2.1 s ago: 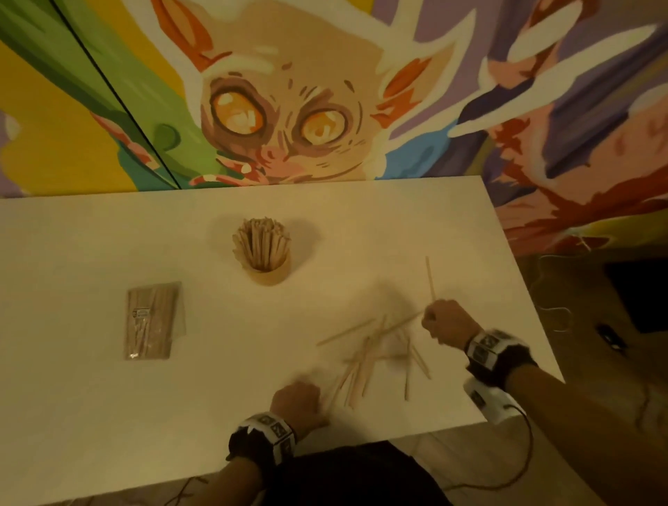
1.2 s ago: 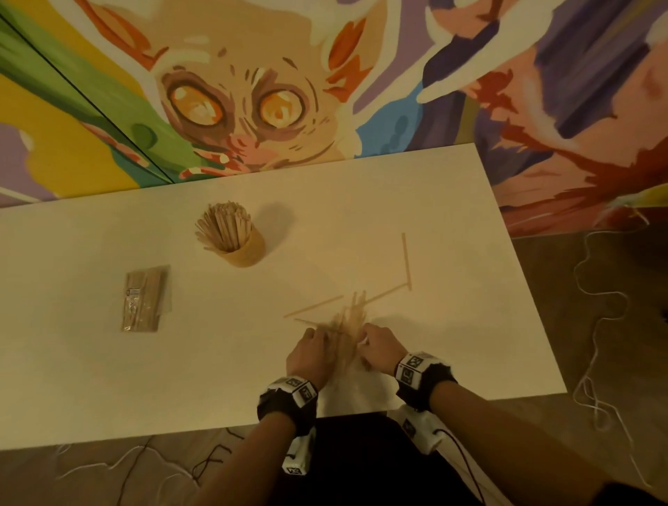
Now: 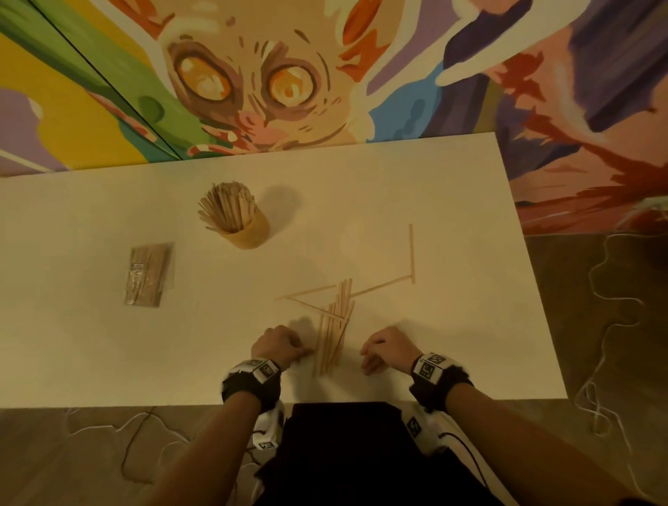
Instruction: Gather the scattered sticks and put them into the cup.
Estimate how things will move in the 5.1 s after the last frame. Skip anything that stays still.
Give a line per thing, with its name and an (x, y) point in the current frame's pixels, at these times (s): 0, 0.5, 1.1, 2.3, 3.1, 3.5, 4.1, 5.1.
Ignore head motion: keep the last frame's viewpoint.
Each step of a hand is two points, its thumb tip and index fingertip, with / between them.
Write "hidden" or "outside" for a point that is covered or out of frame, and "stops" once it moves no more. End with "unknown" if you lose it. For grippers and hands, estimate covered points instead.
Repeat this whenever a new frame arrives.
bunch of wooden sticks: (334, 329) (349, 312) (338, 319) (359, 347) (320, 296) (337, 311) (331, 332) (358, 309)
left hand: (317, 349)/(301, 357) (354, 325)/(340, 315) (311, 348)/(323, 339) (360, 351)/(357, 347) (321, 306)/(319, 292) (346, 331)/(334, 306) (331, 332)/(331, 326) (360, 316)/(352, 320)
right hand: (370, 350)/(364, 359) (377, 350)/(370, 359) (394, 358)/(385, 366) (360, 332)/(360, 345) (406, 324)/(406, 327) (394, 326)/(389, 329) (400, 278)/(417, 258) (397, 271)/(407, 264)

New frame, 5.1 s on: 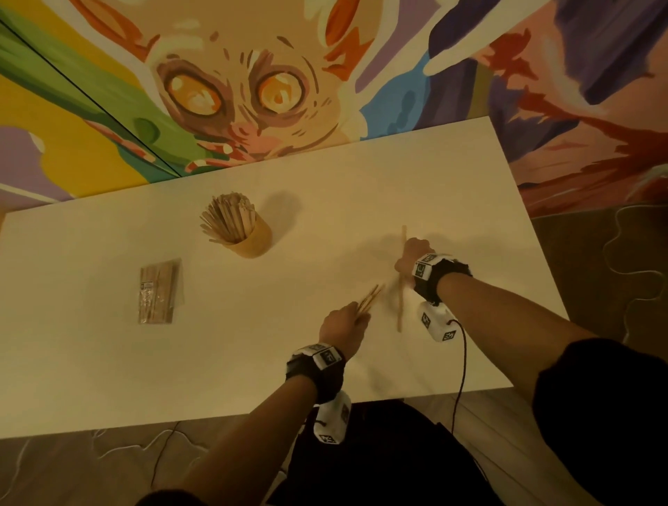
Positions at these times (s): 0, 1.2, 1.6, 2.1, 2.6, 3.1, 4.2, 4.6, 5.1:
bunch of wooden sticks: (364, 306) (394, 304) (368, 296) (370, 296) (375, 305) (333, 311) (227, 329) (213, 310) (196, 293)
left hand: (367, 313)/(359, 318) (385, 314)/(381, 302) (368, 311)/(359, 299) (354, 305)/(359, 299) (374, 308)/(375, 320) (341, 302)/(344, 326) (238, 345)/(243, 327) (198, 299)/(210, 310) (184, 285)/(194, 289)
right hand: (400, 264)/(409, 257) (415, 311)/(421, 311) (431, 342)/(434, 346) (432, 336)/(433, 331) (383, 319)/(382, 319) (347, 321)/(347, 321) (216, 324)/(221, 328) (227, 294)/(227, 306) (204, 273)/(210, 286)

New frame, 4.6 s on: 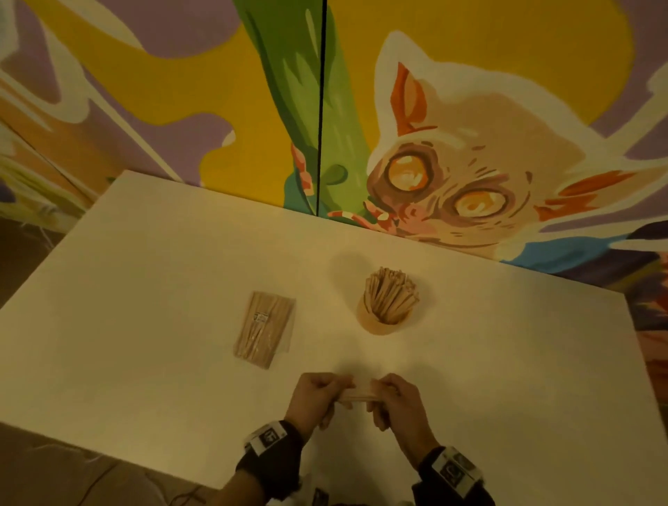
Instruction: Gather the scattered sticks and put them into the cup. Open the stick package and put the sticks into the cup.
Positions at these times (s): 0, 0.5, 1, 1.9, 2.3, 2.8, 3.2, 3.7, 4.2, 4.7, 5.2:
bunch of wooden sticks: (357, 394) (347, 368) (356, 364) (422, 303) (387, 294) hidden hidden hidden hidden hidden hidden
clear plastic package of sticks: (264, 329) (264, 329) (264, 329) (264, 329) (267, 327) (290, 339) (359, 412) (364, 393) (346, 392) (338, 397) (341, 394)
left hand: (346, 375)/(353, 392) (338, 354)/(343, 362) (347, 357)/(345, 364) (299, 323)/(307, 323) (259, 325)/(237, 313) (297, 350)/(290, 341) (365, 409)/(360, 394) (352, 391)/(354, 386) (339, 386)/(334, 376) (324, 389)/(323, 380) (326, 389)/(325, 381)
right hand: (375, 381)/(374, 397) (363, 350)/(369, 369) (369, 333)/(365, 357) (435, 282)/(445, 303) (381, 306)/(389, 313) (421, 289)/(428, 266) (387, 385)/(377, 392) (408, 380)/(395, 375) (453, 366)/(438, 370) (465, 383)/(468, 377) (443, 396)/(440, 405)

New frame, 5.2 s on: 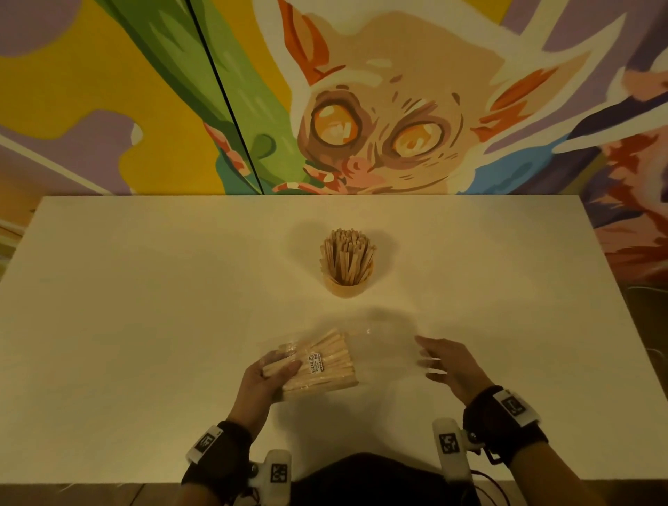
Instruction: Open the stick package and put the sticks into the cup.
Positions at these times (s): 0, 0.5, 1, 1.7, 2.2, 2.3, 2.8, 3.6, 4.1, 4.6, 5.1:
clear plastic package of sticks: (319, 364) (324, 361) (322, 361) (309, 364) (297, 358) (298, 361) (305, 360) (331, 360) (340, 362) stops
left hand: (298, 365)/(299, 356) (303, 360)/(301, 354) (299, 359)/(299, 359) (292, 363)/(284, 359) (274, 355)/(274, 347) (279, 357)/(275, 348) (275, 343)/(279, 347) (299, 330)/(300, 327) (302, 332)/(307, 342) (302, 331)/(302, 336) (307, 331)/(304, 336)
right hand: (417, 339)/(417, 348) (414, 318)/(410, 318) (413, 312)/(415, 314) (403, 306)/(404, 328) (397, 352)/(375, 344) (389, 353)/(372, 353) (383, 335)/(363, 333) (384, 349)/(373, 320) (392, 348)/(381, 337) (388, 333)/(381, 353) (392, 338)/(385, 345)

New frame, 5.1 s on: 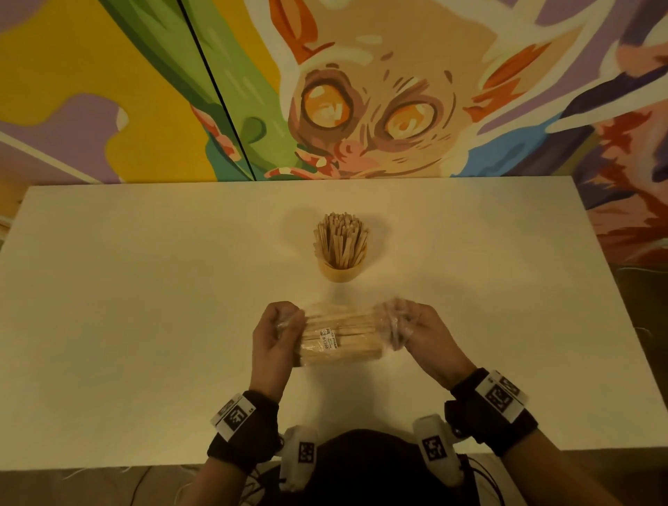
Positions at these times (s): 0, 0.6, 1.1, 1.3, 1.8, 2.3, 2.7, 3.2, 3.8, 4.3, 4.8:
clear plastic package of sticks: (336, 338) (340, 343) (318, 344) (314, 341) (322, 339) (253, 332) (248, 338) (269, 334) (291, 336) (314, 343) (321, 336)
small bunch of wooden sticks: hidden (360, 322) (383, 306) (394, 294) (394, 282) (386, 233) (340, 237) (327, 226) hidden hidden hidden
left hand: (301, 314)/(298, 319) (312, 318)/(317, 320) (290, 321)/(292, 321) (285, 321)/(291, 324) (297, 326)/(309, 330) (225, 342)/(241, 342) (220, 354)/(233, 353) (241, 328)/(255, 333) (273, 325)/(266, 321) (297, 336)/(294, 337) (295, 322)/(301, 326)
right hand: (385, 318)/(379, 326) (390, 312)/(384, 322) (403, 287)/(406, 299) (411, 273)/(410, 287) (408, 255)/(406, 266) (402, 216)/(406, 227) (332, 235)/(341, 238) (335, 253)/(333, 226) (359, 307)/(364, 325) (359, 311)/(352, 303) (368, 295)/(363, 300)

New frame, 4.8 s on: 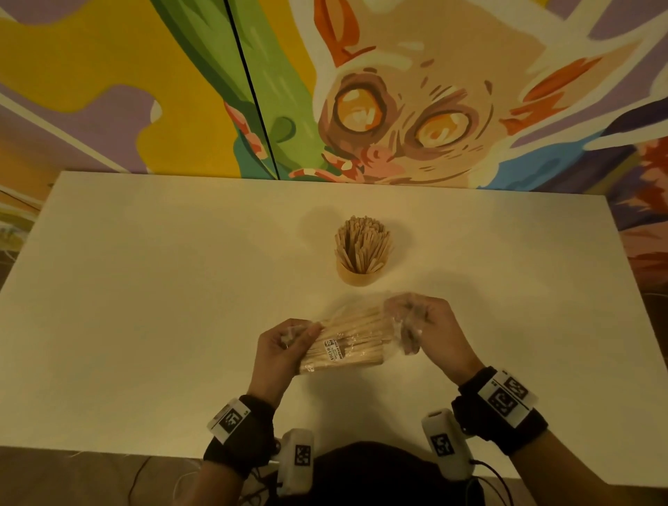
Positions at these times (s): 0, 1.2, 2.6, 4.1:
clear plastic package of sticks: (340, 344) (321, 344) (294, 345) (294, 345)
bunch of wooden sticks: (363, 321) (436, 289) (362, 332) (361, 243)
left hand: (315, 328)/(319, 331) (290, 332)/(296, 332) (362, 336)/(348, 359) (323, 293)/(327, 297)
right hand: (390, 306)/(385, 311) (458, 264)/(454, 278) (372, 291)/(367, 315) (362, 252)/(365, 230)

